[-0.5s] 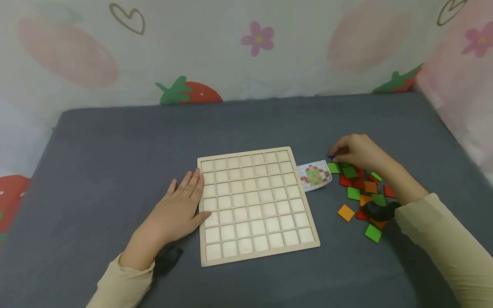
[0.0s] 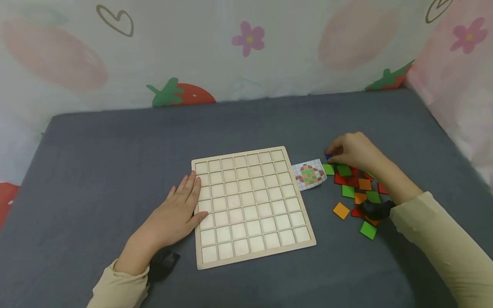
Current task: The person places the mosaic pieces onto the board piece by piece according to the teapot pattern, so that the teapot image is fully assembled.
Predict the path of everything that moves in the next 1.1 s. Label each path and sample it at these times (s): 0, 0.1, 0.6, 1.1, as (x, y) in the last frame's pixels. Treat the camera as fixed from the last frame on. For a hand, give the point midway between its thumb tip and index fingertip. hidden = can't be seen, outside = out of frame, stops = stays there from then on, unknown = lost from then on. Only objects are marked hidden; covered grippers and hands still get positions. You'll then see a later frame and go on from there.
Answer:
blue semicircle tile: (328, 157) (328, 157) (320, 148) (286, 142)
right hand: (319, 159) (320, 159) (310, 151) (279, 143)

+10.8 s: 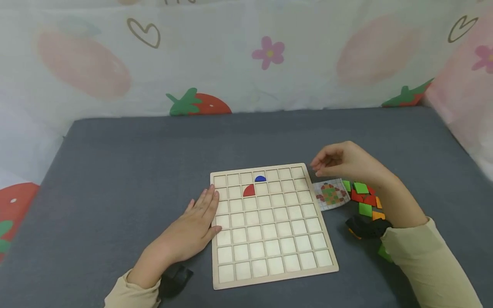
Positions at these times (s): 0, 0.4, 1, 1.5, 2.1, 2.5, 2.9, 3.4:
orange square tile: (376, 178) (376, 178) (376, 178) (375, 176) (376, 176) (377, 176) (371, 166) (348, 165)
right hand: (306, 170) (339, 168) (363, 169) (362, 173) (363, 175) (366, 173) (361, 164) (342, 163)

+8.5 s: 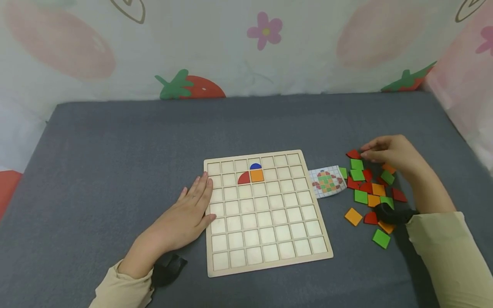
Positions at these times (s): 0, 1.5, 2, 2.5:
red quarter-circle tile: (354, 155) (348, 144) (335, 148) hidden
right hand: (349, 152) (339, 146) (325, 147) unknown

